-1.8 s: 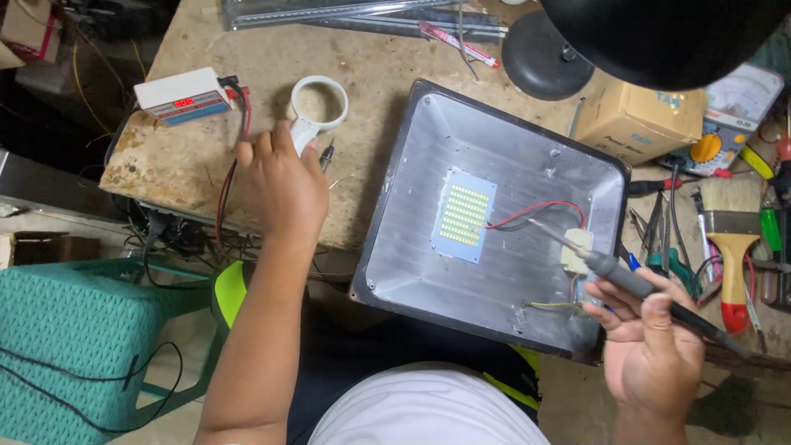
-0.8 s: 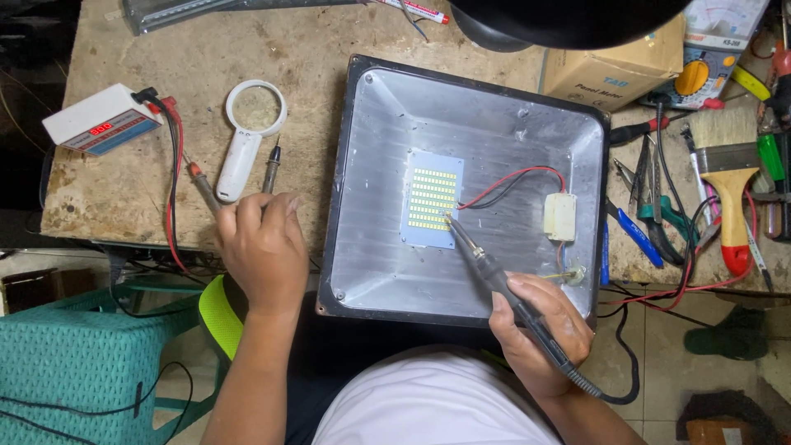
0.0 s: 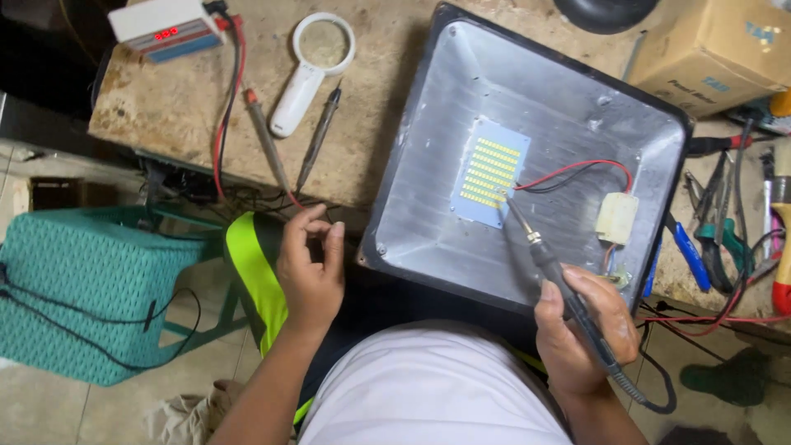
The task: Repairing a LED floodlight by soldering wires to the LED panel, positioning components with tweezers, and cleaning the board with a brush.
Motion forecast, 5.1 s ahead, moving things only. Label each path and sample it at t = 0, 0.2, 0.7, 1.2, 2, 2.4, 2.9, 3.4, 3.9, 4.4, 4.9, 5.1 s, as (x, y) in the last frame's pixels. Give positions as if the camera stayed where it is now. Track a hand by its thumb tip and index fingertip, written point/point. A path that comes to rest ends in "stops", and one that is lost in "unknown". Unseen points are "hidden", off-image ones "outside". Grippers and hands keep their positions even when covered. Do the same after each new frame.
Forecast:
thin piece of solder wire: hidden hidden hidden (319, 250) (485, 191) stops
left hand: (335, 227)/(321, 209) (329, 255)/(317, 237) (374, 224)/(383, 216) (303, 294)/(320, 314) (482, 189)/(474, 190) stops
right hand: (552, 285)/(569, 279) (558, 285)/(574, 278) (557, 285)/(573, 276) (553, 289)/(571, 280) (544, 282)/(565, 272) (540, 278)/(562, 267) stops

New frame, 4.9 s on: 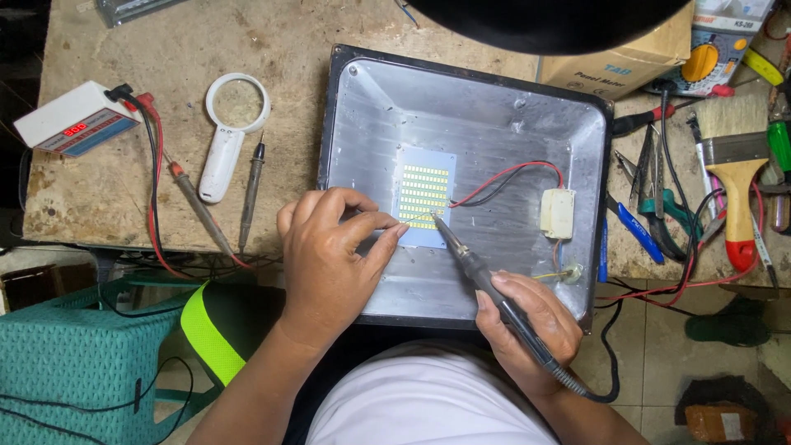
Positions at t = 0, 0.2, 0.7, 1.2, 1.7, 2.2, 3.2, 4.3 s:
soldering iron: (496, 293) (496, 293) (498, 292) (515, 277) (525, 262) (528, 259) (543, 243) (526, 268)
right hand: (484, 297)/(498, 284) (483, 296)/(498, 284) (485, 293)/(500, 281) (505, 281)/(517, 264) (509, 264)/(517, 249) (512, 261)/(520, 244) (520, 245)/(524, 229) (506, 267)/(511, 251)

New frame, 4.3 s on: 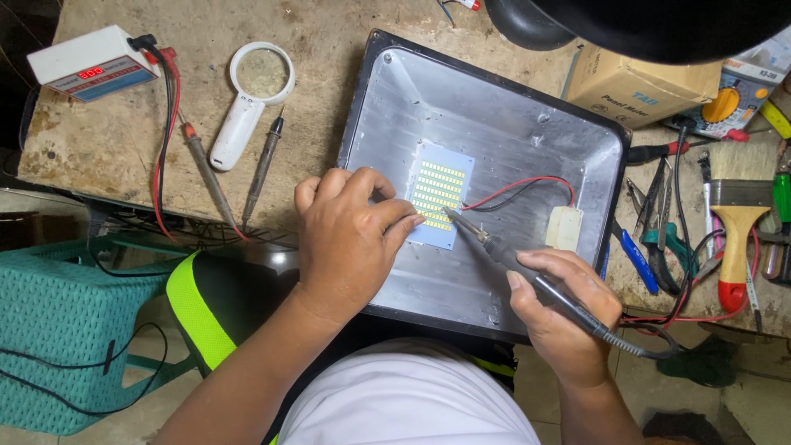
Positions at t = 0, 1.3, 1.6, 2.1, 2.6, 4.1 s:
soldering iron: (534, 278) (495, 295) (497, 295) (496, 295) (497, 292) (521, 333)
thin piece of solder wire: (431, 214) (430, 215) (394, 179) hidden hidden hidden
left hand: (421, 220)/(411, 220) (421, 221)/(411, 221) (383, 187)/(369, 190) (261, 201)/(262, 191) (252, 171)/(244, 153) (653, 185)/(660, 172)
right hand: (513, 275)/(521, 259) (481, 297)/(492, 284) (484, 295)/(495, 284) (488, 293)/(499, 284) (489, 291)/(501, 281) (500, 311)/(508, 288)

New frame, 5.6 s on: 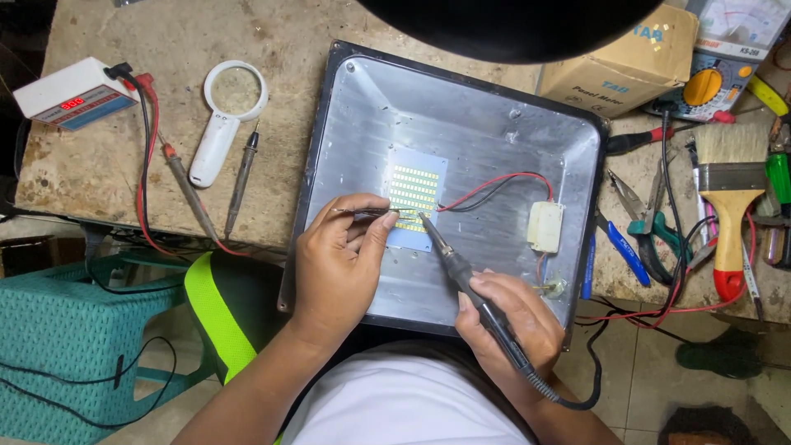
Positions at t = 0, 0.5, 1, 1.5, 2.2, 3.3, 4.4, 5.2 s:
soldering iron: (476, 294) (473, 294) (474, 294) (472, 293) (472, 293) (472, 297) (470, 294) (497, 284)
right hand: (465, 297)/(473, 284) (465, 296)/(472, 285) (465, 295)/(471, 285) (463, 296)/(472, 285) (464, 296)/(471, 286) (462, 297)/(469, 290) (462, 295)/(470, 288) (485, 291)/(501, 272)

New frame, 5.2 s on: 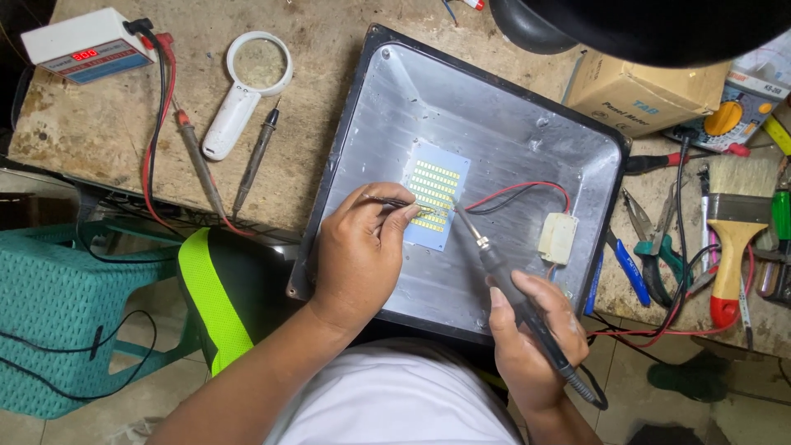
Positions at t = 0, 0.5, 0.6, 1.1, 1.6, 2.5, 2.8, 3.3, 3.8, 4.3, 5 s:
soldering iron: (512, 290) (511, 284) (512, 284) (511, 284) (516, 283) (516, 284) (516, 283) (515, 282) (531, 296) hidden hidden
metal tweezers: (399, 204) (395, 204) (394, 204) (394, 203) (394, 202) (397, 204) (397, 206) (396, 203) (273, 110) hidden hidden
left hand: (408, 203)/(410, 214) (406, 203)/(409, 211) (406, 203)/(409, 211) (405, 204)/(409, 208) (406, 203)/(410, 206) (409, 205)/(413, 211) (412, 205)/(416, 211) (411, 202)/(413, 208) (285, 130)/(261, 92) (693, 402)/(725, 402) outside
right hand: (499, 297)/(517, 279) (499, 287)/(516, 272) (499, 286)/(516, 271) (498, 285)/(513, 271) (504, 283)/(517, 271) (502, 284)/(513, 271) (502, 283)/(513, 270) (504, 282)/(515, 269) (510, 288)/(505, 278) (580, 343)/(571, 343) unknown

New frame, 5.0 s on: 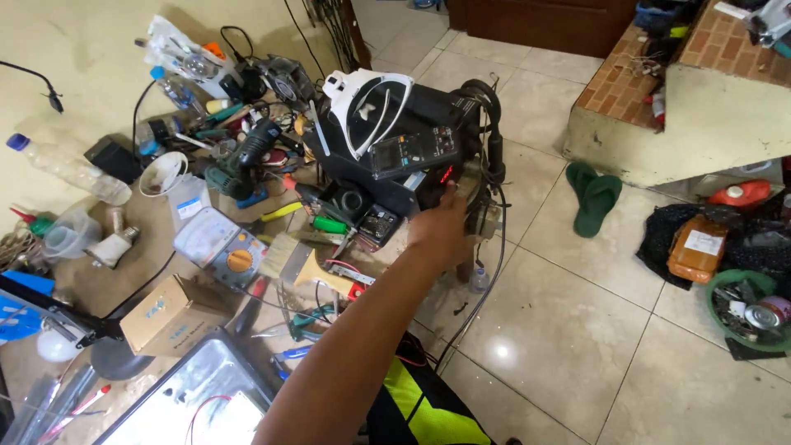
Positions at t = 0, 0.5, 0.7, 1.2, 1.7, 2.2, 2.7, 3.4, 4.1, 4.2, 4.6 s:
left hand: (476, 245)/(456, 209) (479, 265)/(471, 227) (492, 405)/(479, 360) outside outside outside outside outside outside outside outside

